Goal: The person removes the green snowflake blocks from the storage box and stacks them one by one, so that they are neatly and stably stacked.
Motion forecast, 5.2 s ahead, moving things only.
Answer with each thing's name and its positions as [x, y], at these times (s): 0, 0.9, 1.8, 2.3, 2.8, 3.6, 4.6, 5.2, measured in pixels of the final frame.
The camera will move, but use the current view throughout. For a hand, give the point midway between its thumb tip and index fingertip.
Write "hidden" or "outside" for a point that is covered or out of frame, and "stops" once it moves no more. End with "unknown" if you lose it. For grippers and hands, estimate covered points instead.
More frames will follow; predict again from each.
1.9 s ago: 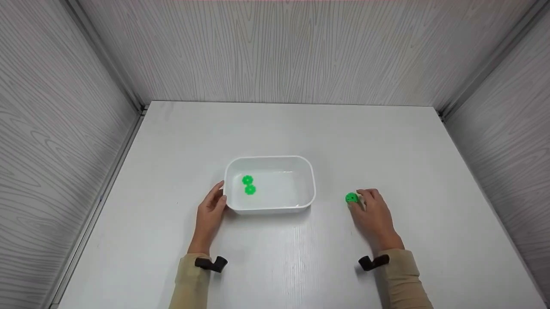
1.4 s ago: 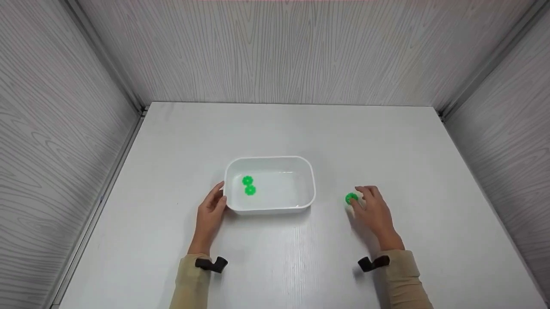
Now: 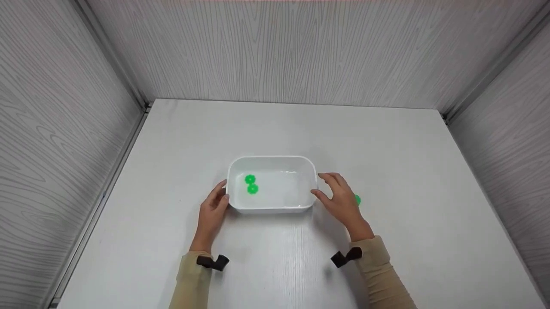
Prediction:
right hand: [311, 180] [271, 177] [254, 178] [250, 184] [250, 187] [251, 186] stops

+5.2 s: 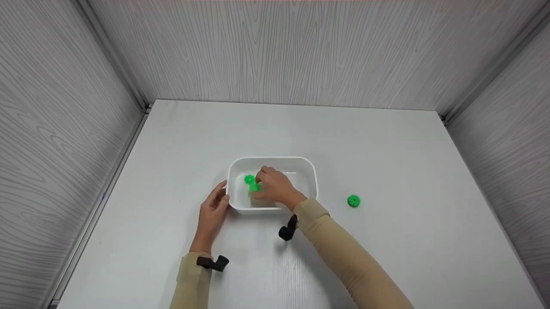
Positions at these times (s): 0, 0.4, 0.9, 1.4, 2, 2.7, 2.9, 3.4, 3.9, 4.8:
green snowflake block: [254, 188] [262, 185] [270, 183] [277, 183] [299, 181] [326, 186] [335, 188] [351, 193] [357, 197] [355, 198]
right hand: [253, 184] [261, 182] [268, 178] [275, 179] [296, 177] [324, 182] [331, 185] [347, 191] [353, 194] [352, 195]

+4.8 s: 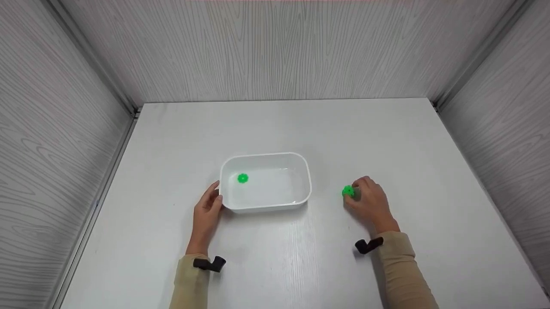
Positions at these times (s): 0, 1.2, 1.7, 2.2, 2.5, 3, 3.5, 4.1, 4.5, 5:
right hand: [346, 188] [343, 187] [324, 179] [294, 179] [281, 177] [263, 176] [250, 178] [243, 175] [241, 178] [241, 179]

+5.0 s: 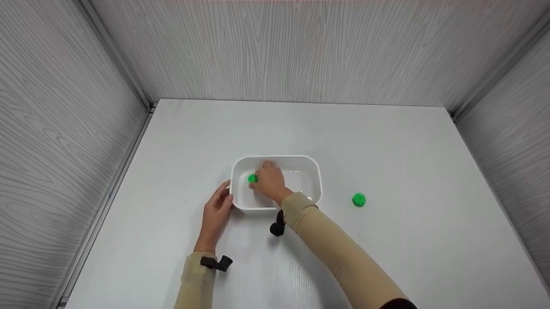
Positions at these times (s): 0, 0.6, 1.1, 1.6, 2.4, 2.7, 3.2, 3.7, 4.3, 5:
green snowflake block: [253, 179] [253, 179] [251, 181] [253, 186] [265, 188] [273, 189] [288, 189] [317, 180] [338, 181] [358, 194]
right hand: [251, 179] [250, 177] [249, 177] [251, 183] [264, 184] [270, 185] [286, 184] [312, 177] [334, 179] [354, 192]

